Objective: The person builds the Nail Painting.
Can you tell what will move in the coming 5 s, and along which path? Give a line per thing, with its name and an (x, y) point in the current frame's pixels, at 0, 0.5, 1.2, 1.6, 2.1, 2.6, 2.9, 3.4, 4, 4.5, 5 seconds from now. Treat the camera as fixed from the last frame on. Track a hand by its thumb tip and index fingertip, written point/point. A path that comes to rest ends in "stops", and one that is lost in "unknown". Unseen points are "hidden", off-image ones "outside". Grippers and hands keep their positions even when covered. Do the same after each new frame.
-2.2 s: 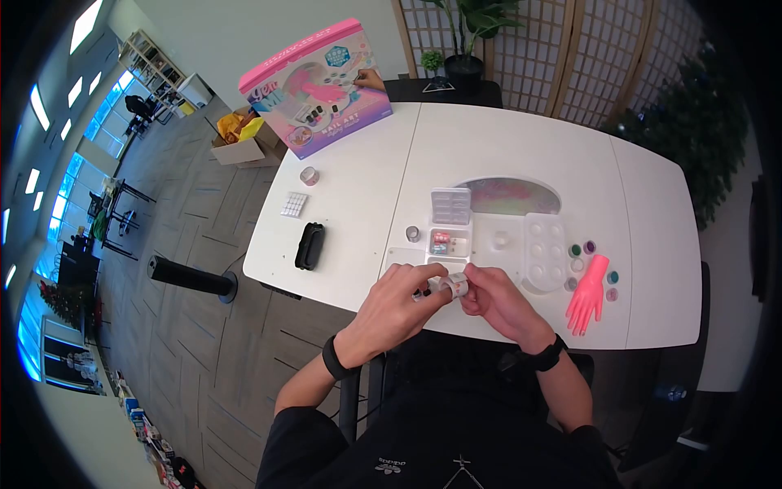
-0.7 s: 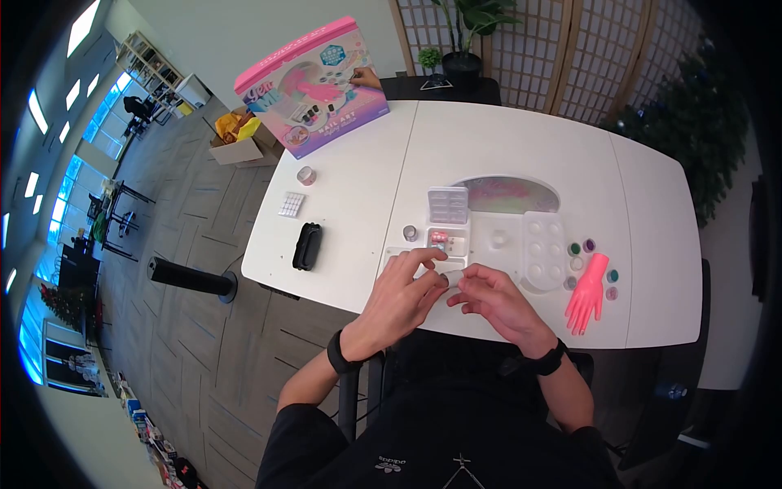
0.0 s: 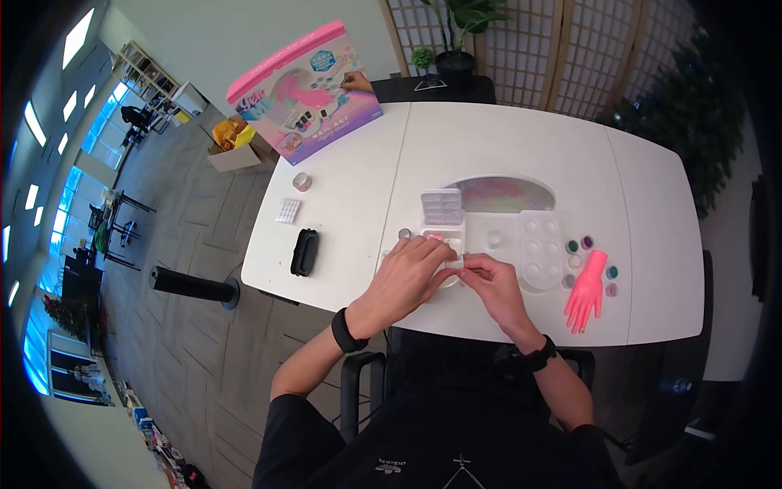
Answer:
small clear jar of white nail decorations: (455, 265) (453, 258) hidden hidden hidden (453, 246) stops
small clear jar of purple nail decorations: (404, 235) (404, 235) (404, 235) (404, 235) (404, 235) (404, 235) (404, 236) (437, 254) (455, 273) (456, 268) (467, 265)
left hand: (451, 272)/(450, 257) (449, 265)/(448, 252) (447, 254)/(446, 242) (447, 253)/(447, 249) (445, 248)/(448, 245) (395, 241)/(401, 235) (393, 245)/(401, 239) (429, 270)/(426, 262) (447, 289)/(437, 278) (454, 290)/(439, 275) (455, 289)/(453, 269)
right hand: (460, 272)/(453, 263) (459, 267)/(457, 259) (472, 265)/(472, 252) (471, 270)/(469, 255) (471, 269)/(470, 255) (472, 269)/(470, 254) (472, 268)/(469, 253) (457, 268)/(451, 269) (466, 264)/(454, 273) (463, 268)/(454, 273) (475, 255)/(466, 270)

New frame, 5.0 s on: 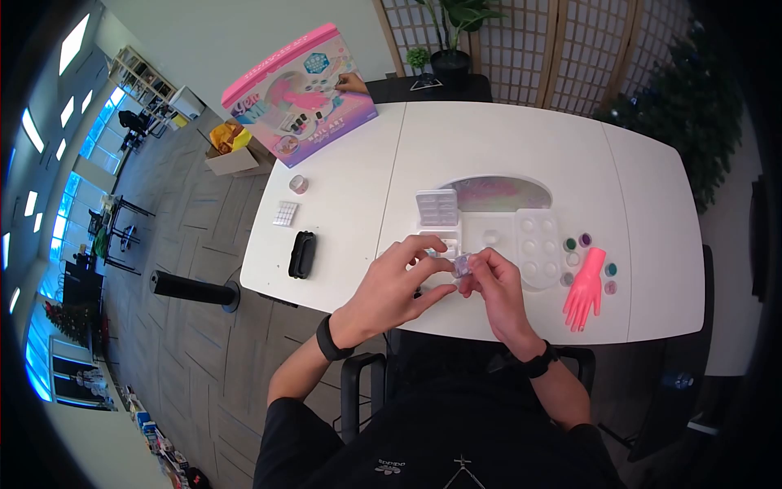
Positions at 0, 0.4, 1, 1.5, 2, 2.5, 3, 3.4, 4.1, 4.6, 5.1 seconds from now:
small clear jar of purple nail decorations: (462, 265) (455, 271) hidden hidden hidden hidden (448, 244) stops
left hand: (451, 290)/(448, 270) (447, 282)/(448, 269) (448, 250)/(446, 241) (446, 248)/(446, 239) (447, 245)/(442, 236) (447, 252)/(445, 244) (441, 248)/(446, 236) (366, 283)/(366, 249) (403, 263)/(393, 221) (424, 263)/(420, 219) (419, 261)/(423, 237)
right hand: (470, 256)/(462, 270) (458, 267)/(450, 272) (471, 268)/(469, 251) (470, 273)/(468, 255) (471, 274)/(469, 257) (471, 275)/(469, 258) (471, 274)/(469, 258) (470, 273)/(467, 260) (469, 274)/(465, 254) (468, 277)/(459, 252) (467, 273)/(458, 251)

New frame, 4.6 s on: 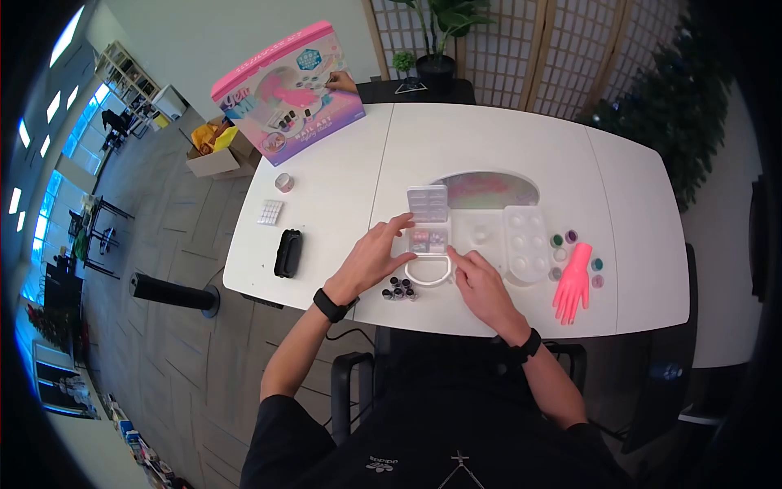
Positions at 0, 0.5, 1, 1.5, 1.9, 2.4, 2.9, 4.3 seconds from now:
purple nail polish bottle: (395, 282) (395, 282) (393, 281) (407, 264) (415, 260) stops
left hand: (414, 260)/(411, 216) (410, 257)/(414, 233) (392, 284)/(394, 274) (401, 260)/(403, 251) (409, 263)/(419, 253) (412, 263)/(422, 257) (411, 267)/(424, 256) (392, 267)/(390, 261)

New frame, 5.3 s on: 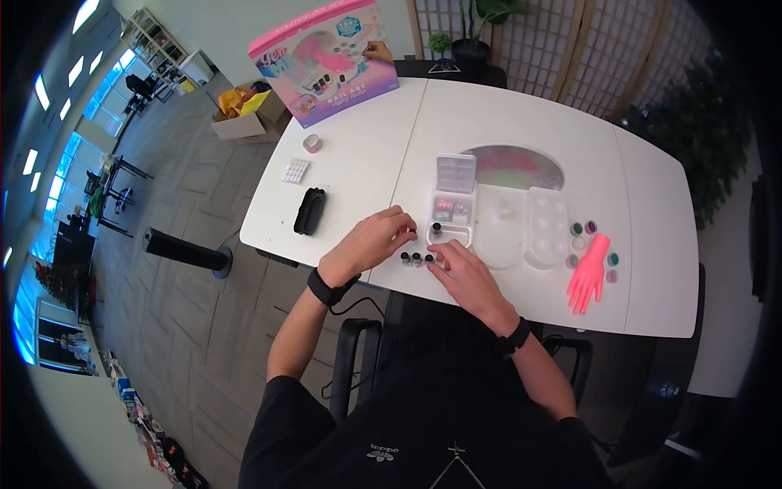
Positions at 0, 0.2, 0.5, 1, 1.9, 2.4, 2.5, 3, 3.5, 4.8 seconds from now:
light pink nail polish bottle: (430, 259) (432, 258) (445, 253) (466, 248) (467, 252) (473, 257) (469, 256) (461, 271) hidden (446, 268)
hot pink nail polish bottle: (417, 259) (417, 259) (417, 259) (421, 259) (429, 260) (446, 256) (448, 256) (452, 235) stops
left hand: (411, 237)/(410, 230) (412, 237)/(409, 230) (410, 233)/(408, 223) (420, 260)/(418, 249) (431, 248)/(415, 246) (451, 240)/(429, 238) (453, 239)/(431, 239) (460, 237)/(442, 231) (459, 235)/(444, 225) (403, 260)/(404, 249)
right hand: (430, 268)/(431, 252) (429, 266)/(432, 257) (451, 248)/(449, 243) (472, 235)/(470, 238) (477, 238)/(468, 235) (481, 244)/(467, 235) (478, 246)/(465, 236) (470, 270)/(459, 257) (451, 275)/(440, 265) (465, 268)/(460, 249)

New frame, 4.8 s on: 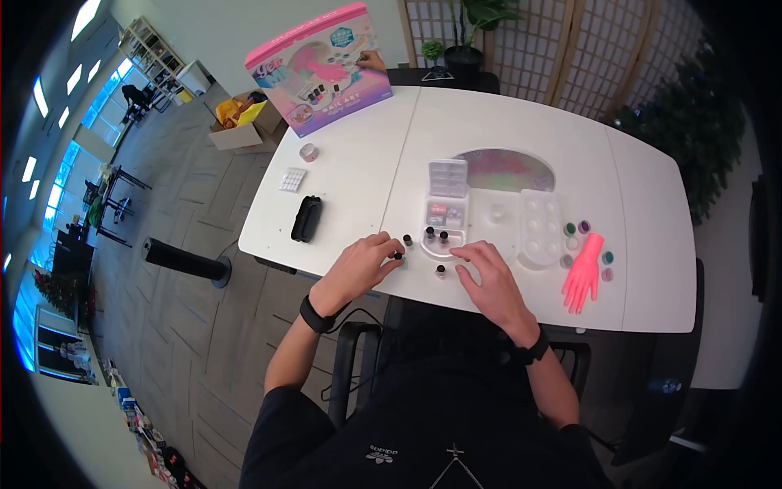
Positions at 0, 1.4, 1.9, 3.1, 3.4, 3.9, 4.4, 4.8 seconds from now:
pale nail polish bottle with black cap: (408, 242) (418, 232) hidden (455, 236) stops
teal nail polish bottle: (397, 257) (522, 281) stops
purple glitter pot: (584, 227) (584, 227) (584, 227) (583, 224) (569, 204) (529, 201) stops
left hand: (398, 264)/(399, 254) (417, 240)/(419, 225) (450, 241)/(455, 230) (498, 293)/(509, 276) stops
right hand: (459, 270)/(454, 252) (521, 288)/(524, 276) (542, 291)/(549, 274) (583, 229)/(585, 223) (571, 210)/(570, 198) (537, 205)/(532, 198) (537, 208)/(532, 201) (578, 230)/(575, 218)

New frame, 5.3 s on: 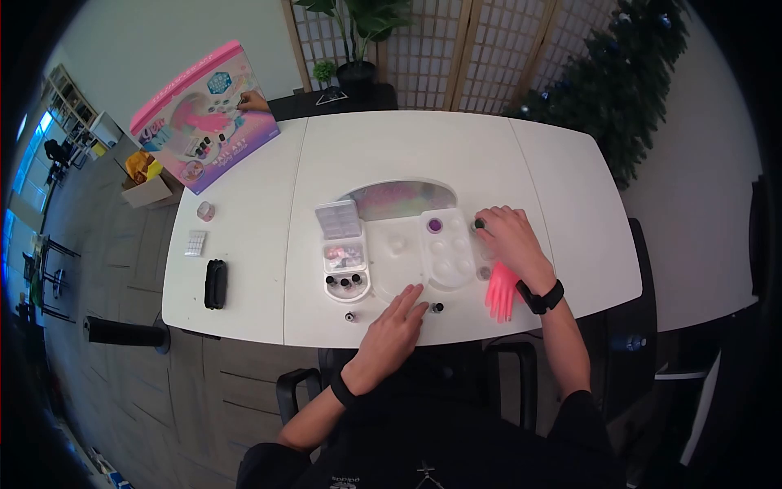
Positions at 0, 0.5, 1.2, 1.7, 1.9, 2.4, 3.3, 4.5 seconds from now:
green glitter pot: (479, 224) (456, 223) stops
pink glitter pot: (533, 274) (533, 274) (533, 274) (533, 274) (534, 274) (467, 248) (439, 247) (439, 247)
teal glitter pot: (530, 256) (530, 256) (530, 256) (530, 256) (530, 256) (530, 256) hidden (461, 243)
right hand: (480, 232)/(479, 222) (459, 231)/(456, 222) (533, 238)/(531, 231) (535, 265)/(541, 258) (533, 276)/(536, 268) (469, 254)/(466, 245) (520, 243)/(522, 226) (465, 254)/(461, 241)

